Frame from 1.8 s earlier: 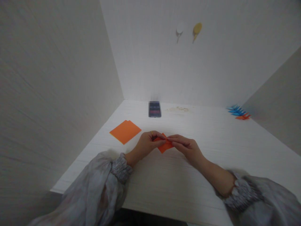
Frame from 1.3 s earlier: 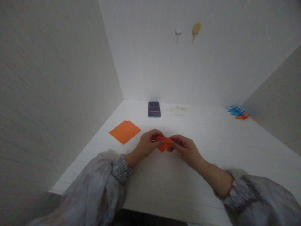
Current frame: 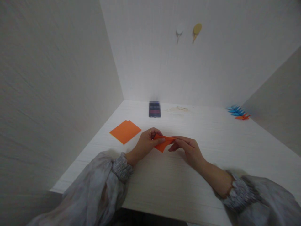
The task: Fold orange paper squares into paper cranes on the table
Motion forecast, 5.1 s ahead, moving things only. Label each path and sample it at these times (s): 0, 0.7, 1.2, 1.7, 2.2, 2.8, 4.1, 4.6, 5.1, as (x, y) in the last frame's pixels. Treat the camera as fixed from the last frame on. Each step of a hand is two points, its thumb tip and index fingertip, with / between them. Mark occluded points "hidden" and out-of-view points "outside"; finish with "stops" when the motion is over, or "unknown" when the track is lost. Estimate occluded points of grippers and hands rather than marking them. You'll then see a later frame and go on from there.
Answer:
left hand: (165, 140)/(161, 136) (165, 140)/(162, 133) (165, 140)/(164, 137) (165, 139)/(162, 133) (164, 139)/(160, 132) stops
right hand: (176, 139)/(169, 138) (172, 138)/(169, 141) (173, 138)/(169, 139) (175, 137)/(172, 142) (179, 133)/(174, 139) (172, 143)/(170, 137) (178, 137)/(176, 138) (174, 138)/(173, 144) (174, 138)/(174, 143)

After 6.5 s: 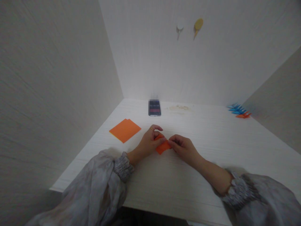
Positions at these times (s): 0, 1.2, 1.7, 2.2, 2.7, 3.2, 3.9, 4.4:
partly folded orange paper: (162, 145) (163, 144) (167, 143) (168, 141) (168, 141) (166, 143) (168, 144) (169, 144)
left hand: (166, 139)/(162, 131) (166, 139)/(160, 130) (165, 142)/(164, 128) (164, 140)/(161, 129) (163, 140)/(161, 130) (166, 144)/(162, 132) (163, 145)/(163, 134) (162, 141)/(162, 134)
right hand: (168, 142)/(169, 145) (170, 141)/(171, 145) (174, 140)/(175, 145) (175, 138)/(176, 143) (175, 139)/(177, 144) (173, 140)/(175, 145) (174, 141)/(176, 145) (175, 141)/(177, 145)

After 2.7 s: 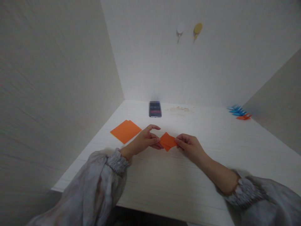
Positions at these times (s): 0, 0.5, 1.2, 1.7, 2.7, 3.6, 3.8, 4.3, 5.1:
left hand: (162, 140)/(160, 130) (165, 144)/(162, 132) (162, 145)/(162, 135) (161, 142)/(161, 134) (159, 141)/(159, 130) (163, 148)/(167, 148) (164, 147)/(167, 148) (164, 147)/(165, 148) (162, 146)/(163, 147)
right hand: (174, 139)/(176, 145) (172, 140)/(174, 145) (173, 141)/(176, 146) (175, 142)/(176, 146) (176, 140)/(178, 144) (171, 144)/(172, 143) (170, 148)/(168, 148) (168, 149)/(165, 150) (168, 149)/(165, 150)

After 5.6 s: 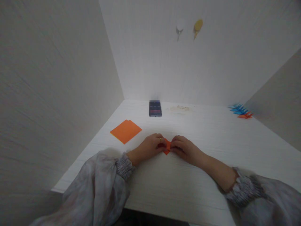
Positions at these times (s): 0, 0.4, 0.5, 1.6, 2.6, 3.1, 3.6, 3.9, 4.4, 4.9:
left hand: (168, 149)/(168, 148) (167, 147)/(166, 147) (165, 147)/(166, 147) (167, 149)/(169, 148) (167, 147)/(171, 145) (169, 145)/(169, 143) (169, 140)/(166, 140) (171, 145)/(168, 145) stops
right hand: (171, 149)/(169, 150) (171, 146)/(170, 149) (170, 149)/(171, 150) (171, 146)/(171, 149) (174, 142)/(171, 144) (173, 143)/(174, 134) (171, 145)/(173, 133) (172, 143)/(173, 134) stops

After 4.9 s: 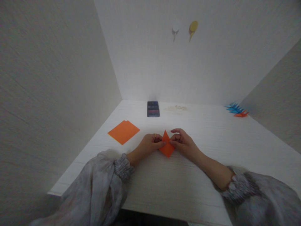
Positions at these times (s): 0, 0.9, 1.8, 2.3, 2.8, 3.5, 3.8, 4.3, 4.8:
partly folded orange paper: (166, 144) (164, 145) (168, 141) (168, 140) stops
left hand: (167, 144)/(167, 143) (166, 140)/(164, 134) (168, 148)/(164, 130) (169, 150)/(165, 130) stops
right hand: (170, 141)/(172, 133) (173, 143)/(168, 143) (172, 146)/(171, 144) (172, 143)/(173, 143) stops

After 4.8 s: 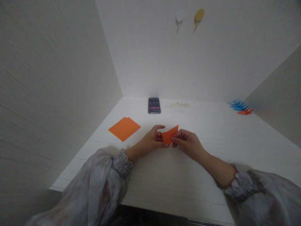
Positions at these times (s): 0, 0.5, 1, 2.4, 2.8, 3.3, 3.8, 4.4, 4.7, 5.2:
right hand: (172, 139)/(174, 139) (171, 139)/(177, 139) (170, 139)/(176, 138) (169, 140)/(175, 129) (171, 138)/(177, 128) (174, 135)/(180, 126) (173, 136)/(179, 127) (174, 135)/(179, 127) (171, 137)/(176, 128) (174, 136)/(179, 127)

